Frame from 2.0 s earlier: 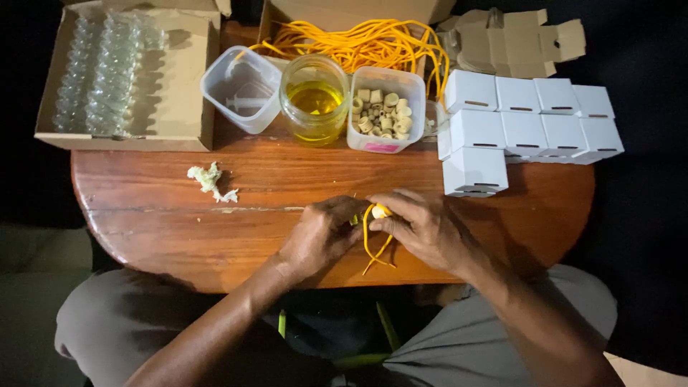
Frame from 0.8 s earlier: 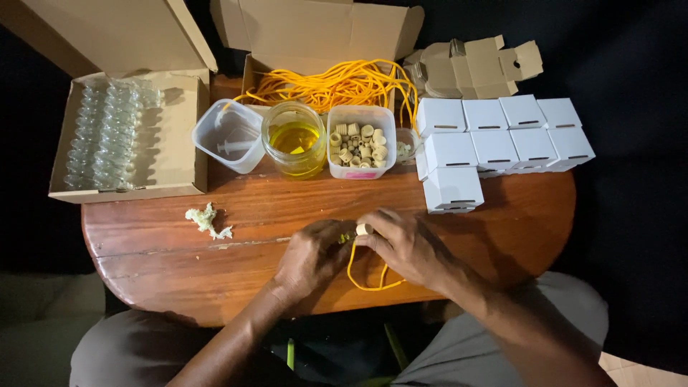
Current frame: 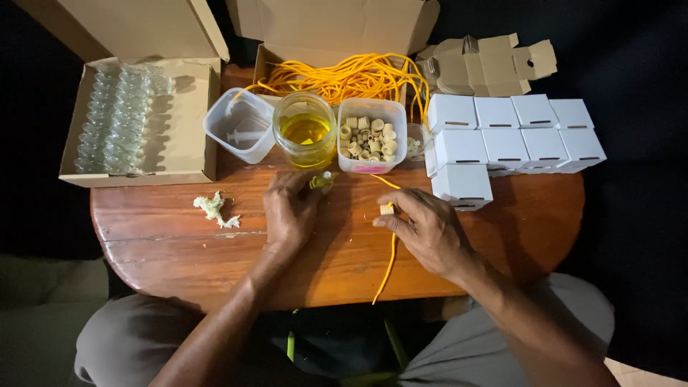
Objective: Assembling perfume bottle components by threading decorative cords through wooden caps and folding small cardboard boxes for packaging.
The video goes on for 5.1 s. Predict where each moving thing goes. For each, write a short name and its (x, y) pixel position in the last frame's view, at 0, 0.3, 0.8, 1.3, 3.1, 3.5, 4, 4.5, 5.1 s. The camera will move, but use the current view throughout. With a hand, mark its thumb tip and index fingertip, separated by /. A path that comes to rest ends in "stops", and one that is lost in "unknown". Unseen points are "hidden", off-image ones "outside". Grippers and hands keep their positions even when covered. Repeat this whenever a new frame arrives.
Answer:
wooden bottle cap: (387, 210) (378, 219) (357, 223) (336, 226) (361, 238) (345, 234) (326, 229) (306, 223) (289, 218)
orange cord: (392, 254) (393, 263) (376, 270) (356, 226) (369, 233) (370, 242) (353, 226) (363, 236) (358, 229)
left hand: (328, 188)/(319, 175) (322, 200)/(304, 173) (365, 244)/(368, 226) (337, 230)/(342, 211) unknown
right hand: (378, 216)/(378, 200) (369, 227)/(369, 207) (362, 230)/(362, 222) (367, 226)/(375, 246) (373, 234)/(376, 240) (371, 244)/(377, 252) (388, 218)/(380, 222) (365, 238)/(374, 245) (371, 229)/(371, 235)

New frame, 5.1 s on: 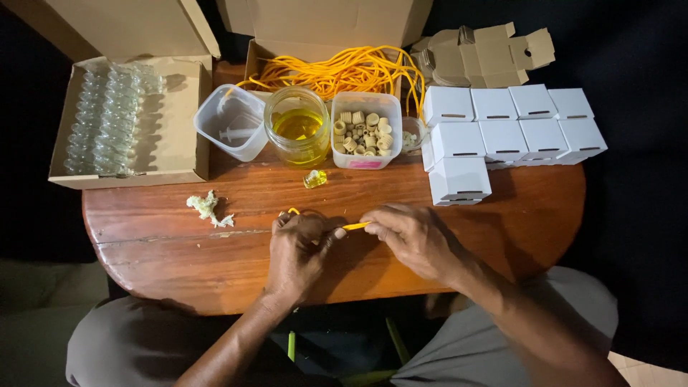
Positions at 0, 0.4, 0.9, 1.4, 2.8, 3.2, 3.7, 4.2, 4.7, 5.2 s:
orange cord: (353, 227) (354, 234) (352, 223) (356, 229) (339, 211) (333, 207) (349, 225) (360, 243) (299, 223) (335, 241)
small wooden bead: hidden hidden hidden hidden hidden hidden (378, 210) (369, 234) (365, 230) (370, 233)
left hand: (350, 232)/(335, 240) (352, 236)/(347, 236) (345, 229)/(341, 227) (353, 235)/(351, 233) (331, 230)/(331, 224) (327, 222)/(326, 220) (340, 238)/(337, 245) (362, 249)/(362, 253) (362, 242)/(364, 241) (351, 236)/(351, 233)
right hand: (366, 226)/(366, 233) (361, 231)/(360, 238) (368, 223)/(363, 222) (364, 229)/(356, 222) (370, 130)/(368, 132) (358, 131)/(355, 129) (377, 214)/(373, 205) (374, 239)/(370, 228) (370, 236)/(366, 227) (375, 238)/(373, 229)

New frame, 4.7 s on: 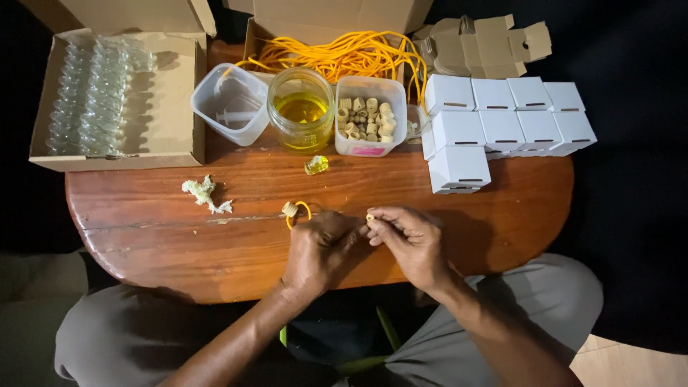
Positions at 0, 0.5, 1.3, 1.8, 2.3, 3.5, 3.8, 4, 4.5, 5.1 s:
wooden bottle cap: (289, 209) (286, 211) (285, 211) (287, 211) (289, 212) (303, 209) (320, 217) (331, 222) (356, 233) (361, 233)
orange cord: (305, 209) (340, 227) (341, 230) (341, 232) (339, 235) (382, 227) (410, 231) (432, 230) (382, 230) (401, 242)
small wooden bead: (370, 217) (374, 220) (370, 224) (368, 226) (367, 229) (363, 229) (355, 229) (373, 236) (367, 230) hidden
left hand: (369, 228)/(371, 227) (356, 223)/(356, 220) (358, 224)/(356, 221) (358, 227)/(356, 223) (363, 227)/(363, 229) (370, 235)/(366, 229) (363, 231)/(361, 227) (373, 241)/(375, 231) (373, 239)/(367, 221) (378, 243)/(371, 224)
right hand: (375, 223)/(371, 214) (379, 225)/(377, 216) (376, 230)/(374, 220) (372, 231)/(369, 222) (368, 229)/(366, 226) (404, 215)/(399, 222) (497, 202)/(496, 204) (525, 190)/(518, 195) (378, 238)/(369, 221) (371, 238)/(373, 233)

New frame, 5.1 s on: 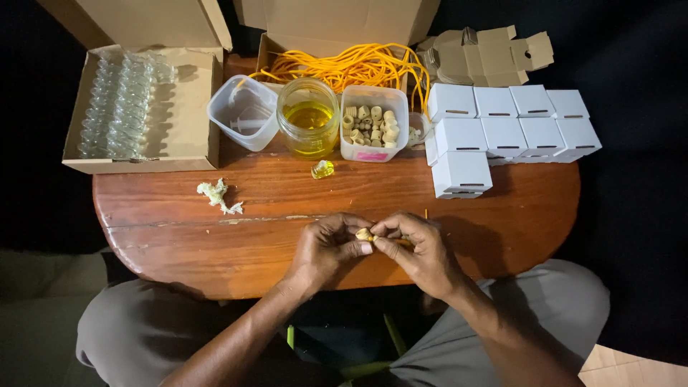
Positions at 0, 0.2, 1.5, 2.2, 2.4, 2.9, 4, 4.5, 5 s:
small glass perfume bottle: (323, 170) (323, 170) (323, 170) (323, 170) (323, 170) (322, 169) (361, 220) stops
wooden bottle cap: (363, 234) (366, 235) (359, 232) (356, 226) (355, 217) (376, 204) (377, 215) stops
orange cord: (402, 243) (409, 244) (417, 218) (396, 216) (411, 203) (397, 211) hidden (386, 215) (386, 217)
small wooden bead: hidden hidden hidden (362, 231) (359, 218) (386, 203) hidden hidden hidden
left hand: (380, 244)/(373, 226) (374, 241)/(372, 230) (360, 229)/(361, 222) (357, 223)/(359, 223) (355, 210)/(355, 210) (331, 177)/(310, 165) (373, 226)/(370, 211) stops
right hand: (373, 238)/(374, 234) (377, 235)/(374, 236) (370, 235)/(367, 240) (355, 236)/(358, 223) (355, 221)/(350, 210) (380, 211)/(374, 195) (380, 214)/(370, 206) (370, 224)/(370, 206) (371, 225)/(373, 215)

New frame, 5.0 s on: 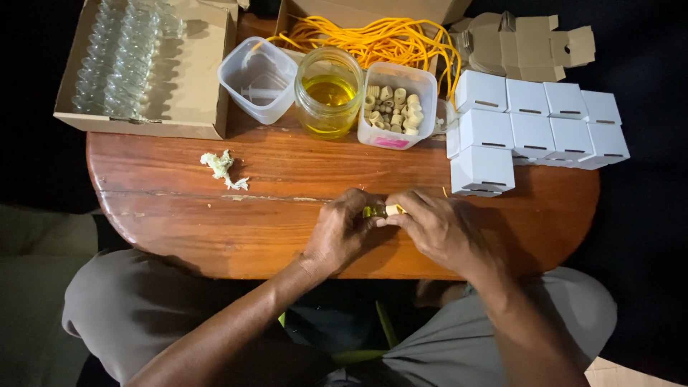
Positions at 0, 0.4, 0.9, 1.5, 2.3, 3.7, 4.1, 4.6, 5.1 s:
small glass perfume bottle: (374, 212) (373, 212) (373, 212) (371, 210) (377, 213) hidden hidden hidden (330, 164)
wooden bottle cap: (392, 210) (392, 210) (391, 210) (390, 210) (389, 210) (392, 213) (392, 213) (391, 214) (334, 159)
orange cord: (401, 209) (401, 208) (402, 210) (448, 194) hidden (396, 216) (401, 213) (398, 213) (398, 175)
left hand: (383, 220)/(383, 206) (386, 220)/(386, 205) (389, 219)/(385, 205) (386, 219)/(384, 204) (397, 217)/(391, 216) (397, 221)/(394, 206) (396, 216)/(393, 216) (396, 228)/(393, 200) (328, 167)/(328, 156)
right hand: (385, 216)/(388, 206) (387, 217)/(391, 205) (385, 223)/(393, 206) (389, 217)/(395, 207) (382, 215)/(392, 211) (400, 204)/(402, 213) (412, 203)/(419, 224) (405, 200)/(407, 216) (468, 183)/(456, 193)

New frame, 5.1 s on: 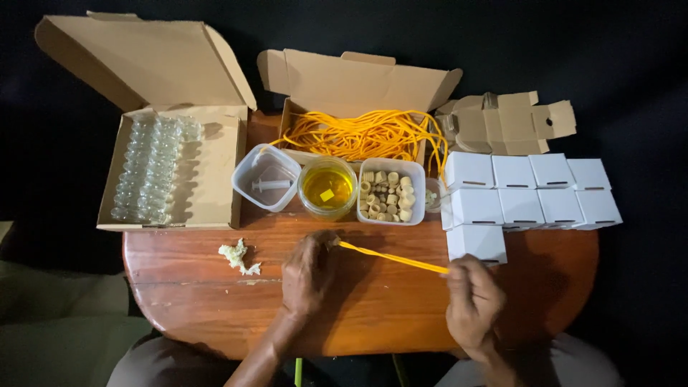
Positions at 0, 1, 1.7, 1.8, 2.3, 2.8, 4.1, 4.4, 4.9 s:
wooden bottle cap: (335, 242) (328, 238) (328, 238) (328, 238) (330, 230) stops
orange cord: (393, 258) (358, 266) (358, 266) (351, 261) (368, 240) (379, 240) stops
left hand: (330, 250)/(329, 240) outside (321, 266)/(318, 230) (327, 264)/(318, 230) (336, 239)/(325, 230) (340, 238)/(330, 233) (331, 239)/(325, 227) (330, 240)/(322, 228) (332, 240)/(323, 232)
right hand: (457, 269)/(447, 275) (410, 249)/(404, 262) (363, 273)/(365, 246) (362, 275)/(362, 256) (395, 254)/(393, 251) (385, 273)/(378, 266) (361, 282)/(355, 276) stops

